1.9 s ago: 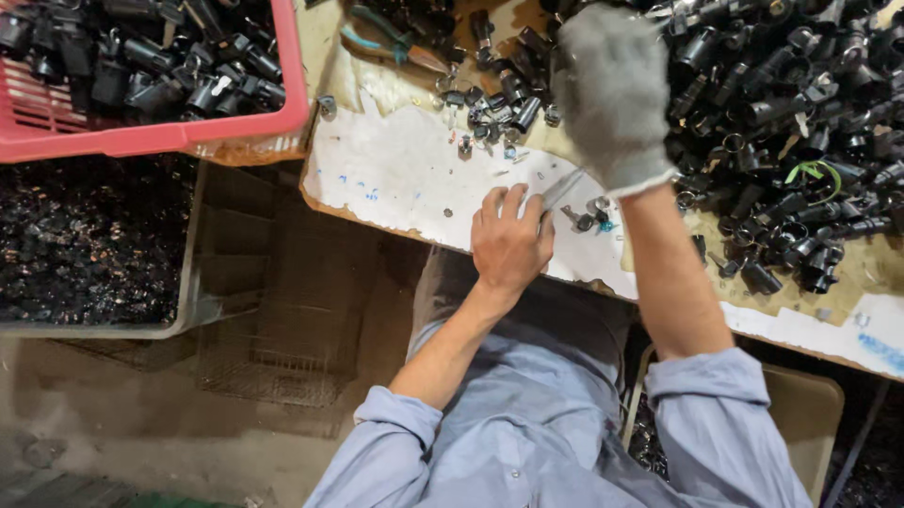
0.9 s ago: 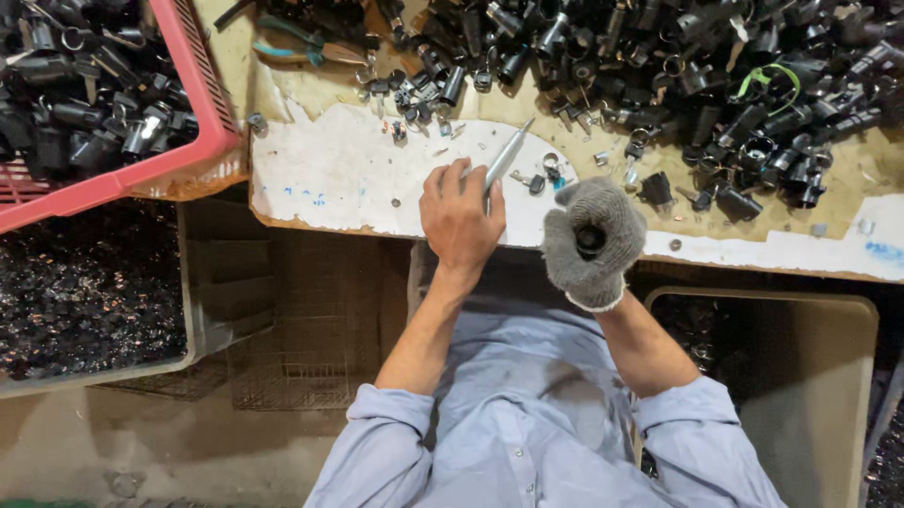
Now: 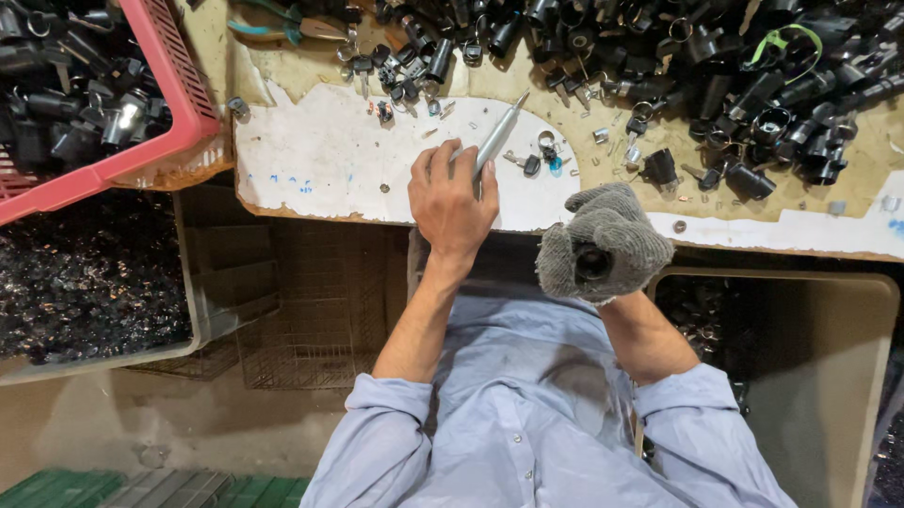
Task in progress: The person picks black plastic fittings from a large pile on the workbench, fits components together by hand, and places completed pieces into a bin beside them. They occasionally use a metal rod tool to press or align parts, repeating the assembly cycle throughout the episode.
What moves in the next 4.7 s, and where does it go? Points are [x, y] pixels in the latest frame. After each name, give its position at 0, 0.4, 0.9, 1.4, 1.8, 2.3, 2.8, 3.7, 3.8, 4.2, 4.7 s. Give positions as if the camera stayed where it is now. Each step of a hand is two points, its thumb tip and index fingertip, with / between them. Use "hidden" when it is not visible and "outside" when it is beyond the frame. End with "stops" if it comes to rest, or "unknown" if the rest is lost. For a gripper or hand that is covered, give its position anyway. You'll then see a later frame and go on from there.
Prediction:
black cylindrical lock housing: [592, 262] [570, 192] [572, 153] [577, 171] [551, 301] [547, 309] [566, 300] [542, 317] [546, 317] [550, 300] [561, 310]
small black switch insert: [384, 113] [384, 113] [384, 113] [393, 110] [544, 298] [544, 305] [548, 287] [542, 313] [543, 313] [533, 292] [539, 297]
left hand: [488, 167]/[473, 149] [488, 165]/[475, 147] [469, 159]/[453, 133] [402, 118]/[389, 102] [543, 307]/[542, 293] [544, 312]/[546, 303] [536, 297]/[538, 285] [543, 320]/[545, 311] [543, 317]/[549, 306] [528, 289]/[531, 283] [533, 299]/[534, 288]
right hand: [548, 213]/[579, 221] [547, 160]/[569, 160] [541, 135]/[565, 128] [558, 149]/[574, 134] [541, 308]/[545, 265] [541, 313]/[544, 266] [550, 300]/[571, 259] [537, 329]/[540, 269] [541, 329]/[547, 266] [539, 313]/[557, 258] [532, 313]/[551, 285]

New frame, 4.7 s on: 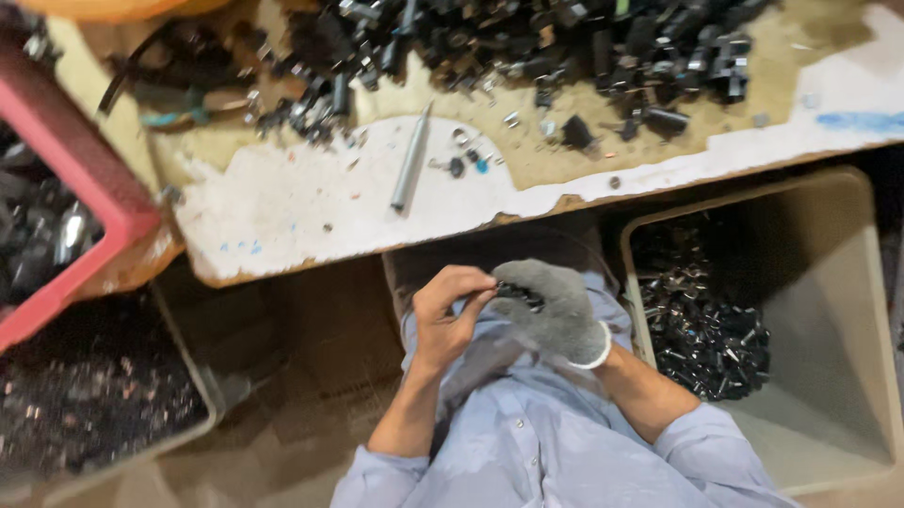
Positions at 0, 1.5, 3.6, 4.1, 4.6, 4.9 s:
silver metal rod tool: [411, 159] [411, 159] [411, 159] [411, 159] [443, 121] [468, 102]
black cylindrical lock housing: [520, 295] [526, 178] [501, 181] [469, 193] [477, 179] [483, 170]
left hand: [492, 292]/[488, 282] [248, 115]/[251, 99] unknown
right hand: [494, 306]/[503, 274] [498, 172]/[510, 147] [480, 170]/[491, 156] [442, 184]/[450, 150] [417, 181]/[420, 164] [462, 163]/[467, 131]

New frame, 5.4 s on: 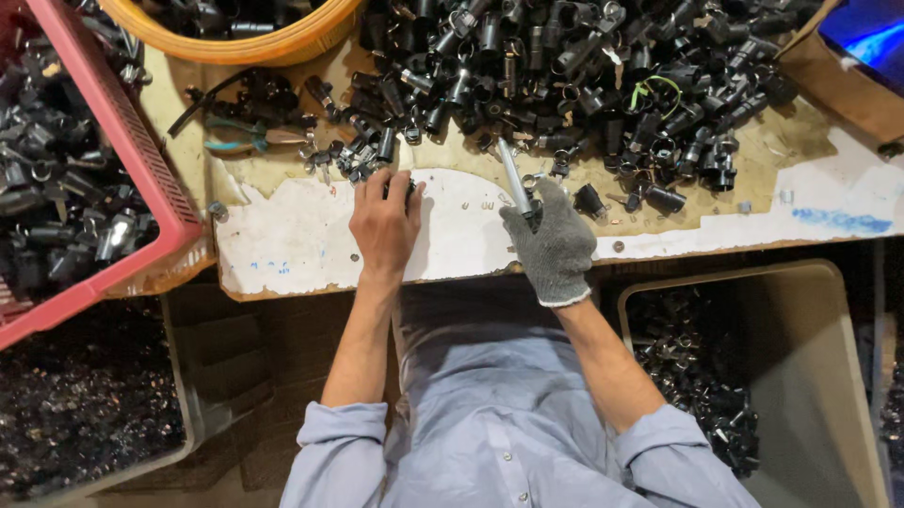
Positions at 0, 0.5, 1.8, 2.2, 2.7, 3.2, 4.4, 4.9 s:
black cylindrical lock housing: [533, 217] [543, 220] [507, 338] [512, 347] [539, 322] hidden hidden hidden
small black switch insert: hidden hidden [465, 342] [472, 345] [482, 351] [491, 357] [511, 329] [505, 338]
left hand: [421, 182]/[407, 169] [318, 146]/[318, 138] [504, 343]/[498, 331] [508, 346]/[507, 337] [497, 306]/[500, 300] [485, 326]/[503, 335] [521, 337]/[514, 325] [507, 341]/[506, 331]
right hand: [503, 216]/[541, 183] [515, 210]/[550, 185] [500, 349]/[498, 304] [503, 355]/[497, 303] [530, 332]/[532, 283] [641, 293]/[656, 278] [507, 342]/[510, 304] [497, 346]/[497, 297]

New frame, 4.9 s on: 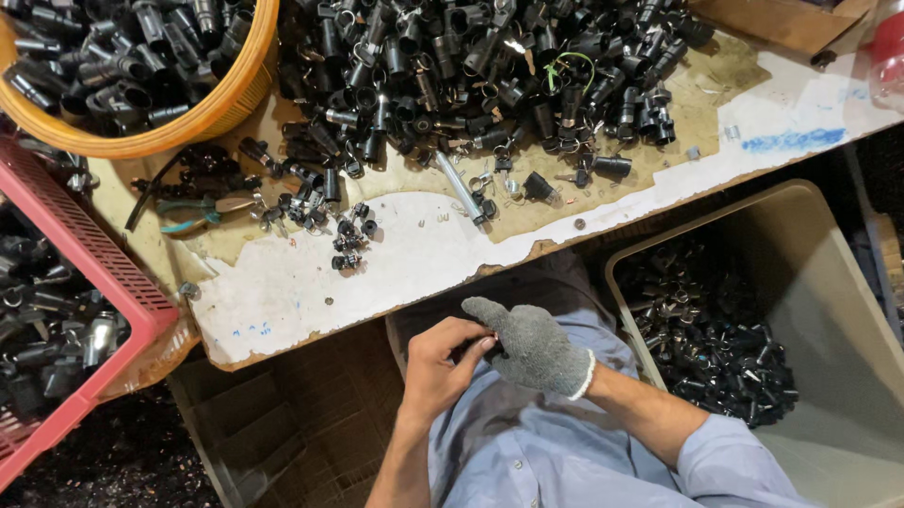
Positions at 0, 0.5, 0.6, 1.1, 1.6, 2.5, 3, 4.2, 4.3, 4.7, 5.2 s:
black cylindrical lock housing: [496, 344] [531, 310] hidden hidden hidden hidden hidden hidden hidden hidden hidden
black cylindrical lock housing with key: [612, 167] [612, 167] [612, 167] [612, 167] [646, 180] [522, 328] [539, 319] [501, 332] [503, 336] [499, 334] [570, 308]
small black switch insert: hidden hidden [448, 337] [477, 345] [464, 348] [514, 325] [318, 286] [245, 247] stops
left hand: [491, 343]/[488, 333] [466, 310]/[471, 303] [436, 315]/[454, 306] [468, 332]/[484, 322] [453, 343]/[456, 344] [510, 330]/[508, 319] [332, 268]/[341, 269] [483, 333]/[481, 326] [494, 332]/[489, 325] stops
right hand: [488, 348]/[474, 301] [518, 319]/[511, 280] [573, 306]/[559, 301] [641, 242]/[645, 228] [628, 177]/[645, 162] [510, 328]/[501, 284] [515, 322]/[517, 283] [494, 335]/[478, 295] stops

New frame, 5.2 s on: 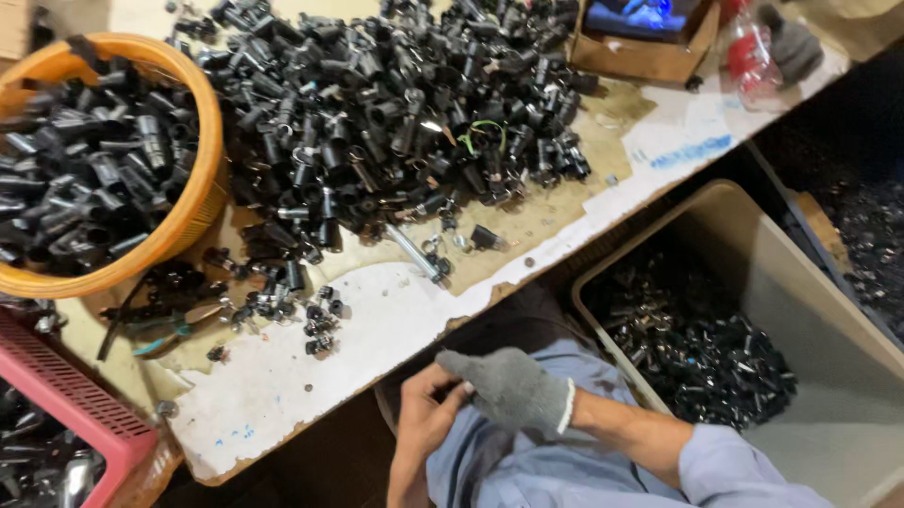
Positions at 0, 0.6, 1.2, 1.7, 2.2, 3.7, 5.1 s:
black cylindrical lock housing with key: [541, 343] [607, 299] hidden hidden hidden hidden hidden
small black switch insert: hidden hidden hidden [317, 348] [313, 347] [380, 370] [353, 336]
left hand: [471, 384]/[464, 378] [385, 332]/[379, 329] [338, 337]/[301, 325] [320, 336]/[307, 331] [314, 334]/[300, 327] [361, 358]/[378, 358] [358, 316]/[354, 324]
right hand: [470, 392]/[444, 353] [595, 299]/[598, 285] [495, 240]/[500, 223] [481, 249]/[484, 221] [487, 166]/[508, 139] [481, 350]/[498, 356] [482, 260]/[491, 239]

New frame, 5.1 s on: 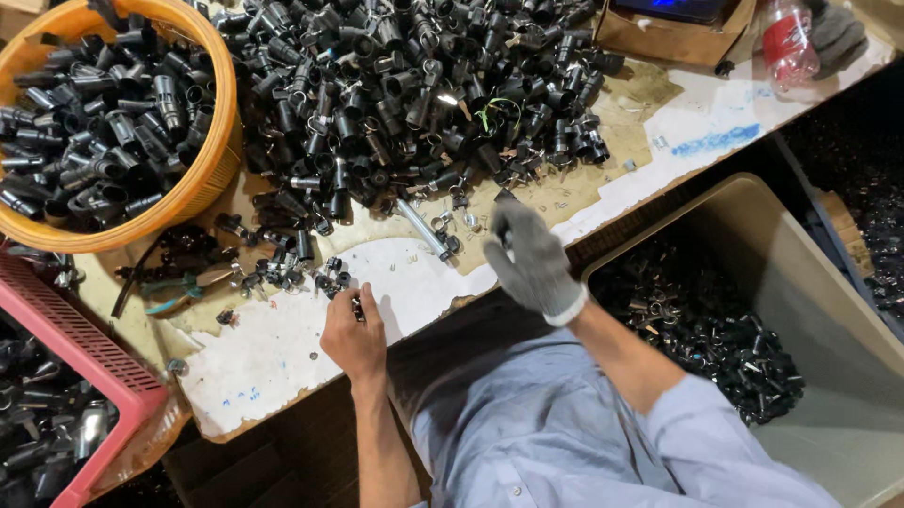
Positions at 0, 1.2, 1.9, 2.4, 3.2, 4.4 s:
black cylindrical lock housing: hidden [629, 201] [474, 363] [481, 360] [482, 367] [497, 348]
small black switch insert: [357, 306] [335, 338] [408, 352] [464, 363] [461, 368] [406, 344]
left hand: [363, 287]/[359, 294] [310, 314]/[324, 317] [449, 368]/[443, 367] [472, 361]/[466, 351] [472, 364]/[468, 355] [388, 350]/[398, 340]
right hand: [489, 238]/[499, 216] [657, 166]/[629, 157] [469, 369]/[459, 343] [487, 365]/[459, 326] [481, 368]/[456, 330] [478, 353]/[470, 313]

